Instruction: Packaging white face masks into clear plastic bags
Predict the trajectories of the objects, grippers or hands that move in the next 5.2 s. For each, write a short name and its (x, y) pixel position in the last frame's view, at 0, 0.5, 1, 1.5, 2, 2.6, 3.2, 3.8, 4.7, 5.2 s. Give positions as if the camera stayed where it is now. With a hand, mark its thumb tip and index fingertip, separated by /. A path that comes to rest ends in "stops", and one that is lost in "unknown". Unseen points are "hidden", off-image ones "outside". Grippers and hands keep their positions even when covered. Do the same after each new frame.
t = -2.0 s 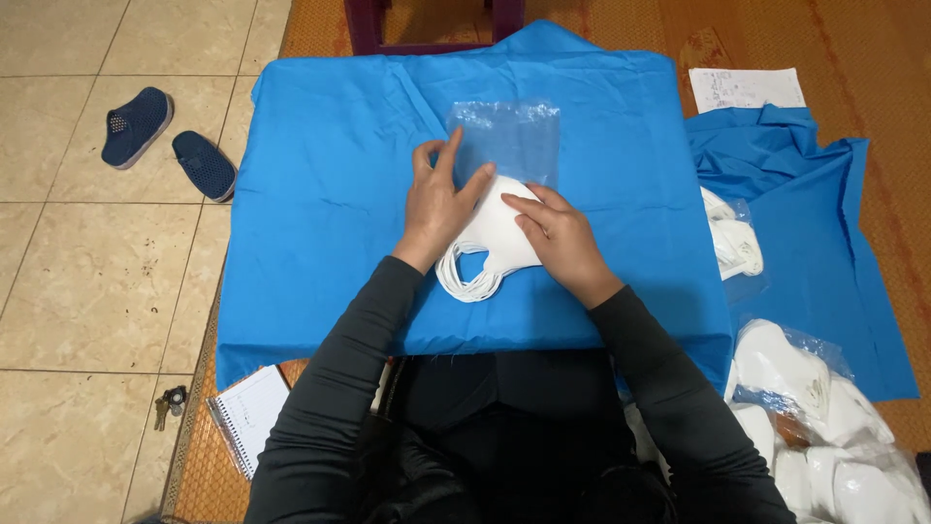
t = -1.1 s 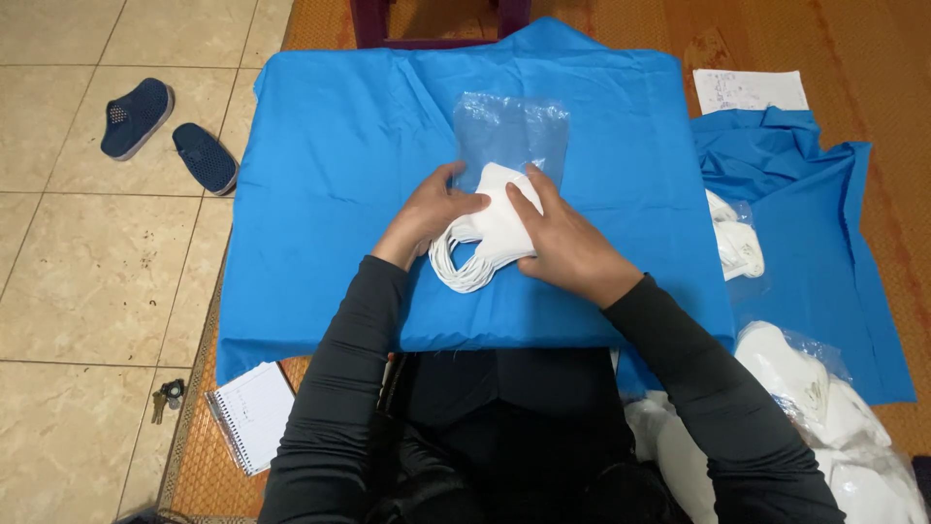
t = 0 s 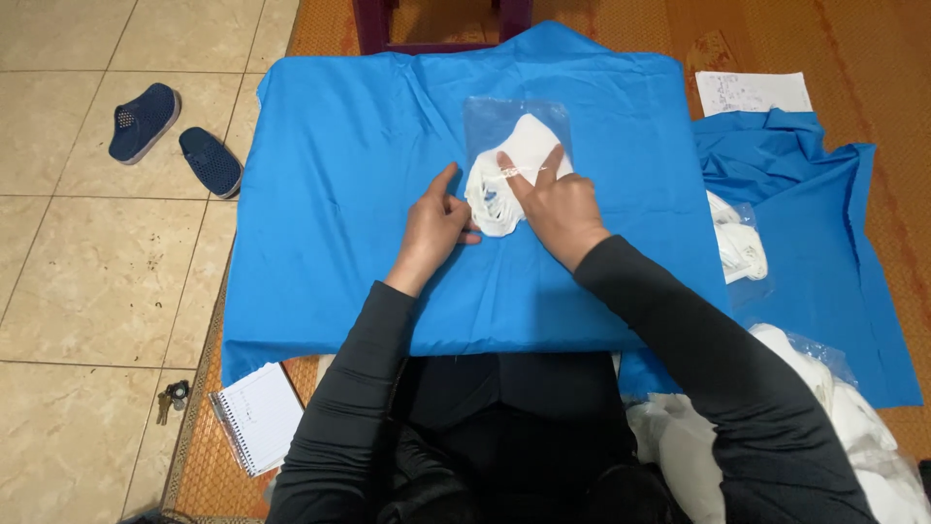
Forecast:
stack of white face masks: (518, 170) (506, 142) (507, 146) (509, 149) (509, 149) (509, 149) (509, 153) (508, 154) (590, 206) (838, 242)
clear plastic bag: (518, 157) (503, 153) (506, 156) (506, 159) (505, 160) (505, 151) (505, 149) (503, 149) (586, 200) (841, 236)
left hand: (461, 211)/(450, 169) (457, 213)/(445, 164) (462, 220)/(460, 211) (463, 193)/(473, 167) (465, 191)/(474, 180) (483, 205)/(473, 192) (479, 172)/(458, 184) (474, 180)/(445, 148) (545, 232)/(538, 186) (502, 224)/(509, 204)
right hand: (545, 186)/(498, 153) (523, 173)/(507, 127) (521, 194)/(518, 152) (531, 218)/(523, 184) (538, 239)/(523, 190) (551, 207)/(540, 201) (554, 184)/(555, 185) (557, 186)/(558, 186) (616, 230)/(626, 204) (843, 265)/(862, 257)

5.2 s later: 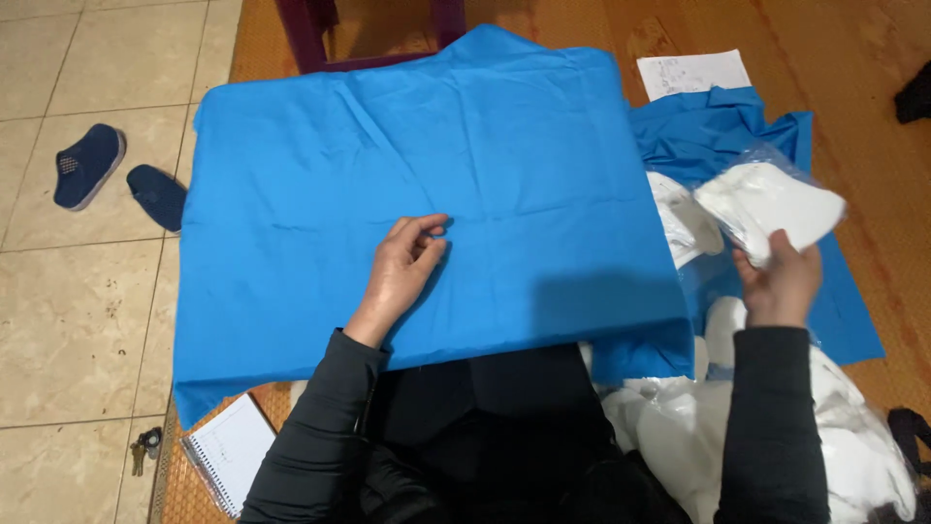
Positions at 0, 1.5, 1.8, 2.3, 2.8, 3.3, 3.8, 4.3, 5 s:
stack of white face masks: (726, 329) (742, 332) (791, 314) (666, 180) (446, 202) (467, 205) (461, 217) (567, 188) (583, 164)
clear plastic bag: (726, 332) (751, 334) (792, 322) (667, 197) (456, 210) (469, 198) (428, 103) (314, 181) (273, 167)
left hand: (442, 240)/(446, 218) (433, 251)/(442, 231) (432, 251)/(440, 232) (483, 259)/(493, 236) (458, 207)/(404, 174) (460, 171)/(478, 144) (365, 83)/(388, 48) (258, 108)/(192, 65) (317, 240)/(331, 206)
right hand: (775, 230)/(792, 220) (737, 353)/(763, 371) (804, 328)/(804, 323) (688, 225)/(707, 164) (452, 292)/(442, 250) (498, 233)/(518, 153) (490, 226)/(497, 176) (595, 178)/(613, 144) (614, 147)/(634, 125)

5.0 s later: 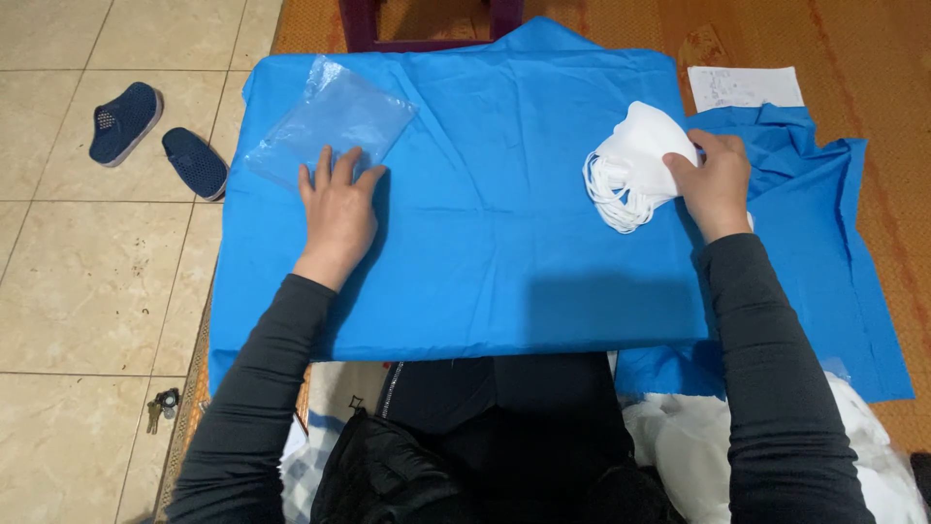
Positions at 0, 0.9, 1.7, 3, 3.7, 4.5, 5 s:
stack of white face masks: (642, 163) (639, 178) (639, 178) (642, 169) (643, 166) (641, 182) (641, 182)
single white face mask: (650, 148) (625, 117) (513, 183) (515, 182) (515, 182) (514, 181) (515, 215)
single white face mask: hidden hidden hidden (654, 148) (656, 143) (651, 136) (521, 163)
left hand: (361, 206)/(380, 174) (456, 183)/(461, 172) (452, 194)/(453, 178) (439, 180)/(437, 172) (438, 185)/(438, 176) (440, 180)/(443, 170) (467, 199)/(452, 145)
right hand: (670, 151)/(694, 131) (650, 137)/(653, 134) (553, 193)/(545, 170) (673, 163)/(700, 132) (669, 167)/(700, 141) (690, 144)/(680, 146) (551, 176)/(562, 129)

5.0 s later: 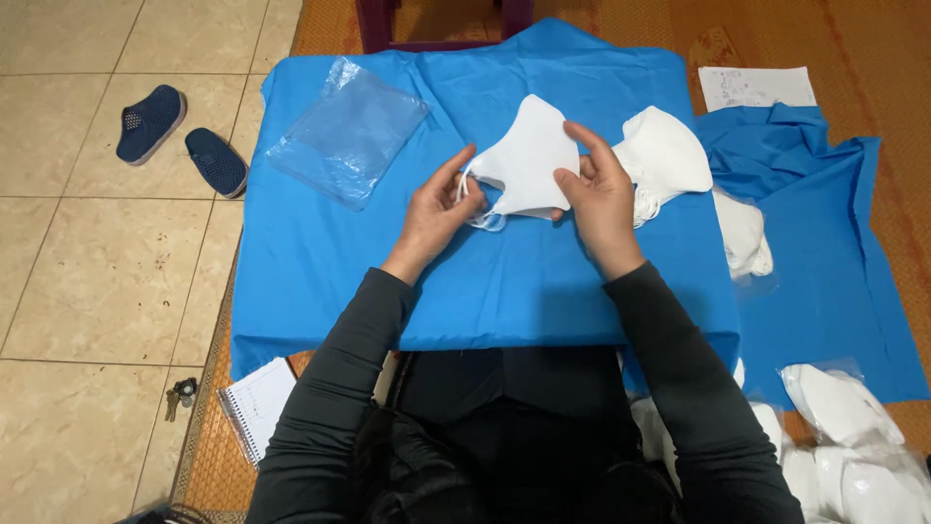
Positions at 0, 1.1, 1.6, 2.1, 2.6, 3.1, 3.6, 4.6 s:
single white face mask: (532, 160) (523, 177) (527, 177) (526, 179) (526, 179) (526, 180) (525, 179) hidden
single white face mask: hidden hidden hidden (663, 148) (663, 145) (673, 145) (661, 117) (527, 176)
left hand: (480, 195)/(465, 142) (460, 193)/(463, 178) (461, 181)/(454, 170) (457, 185)/(456, 174) (455, 186)/(456, 175) (458, 185)/(458, 170) (467, 180)/(465, 163) (461, 188)/(462, 167)
right hand: (562, 173)/(573, 126) (546, 189)/(552, 175) (650, 154)/(660, 129) (676, 158)/(703, 144) (692, 154)/(706, 143) (714, 150)/(714, 130) (706, 124)/(708, 119) (565, 181)/(562, 158)

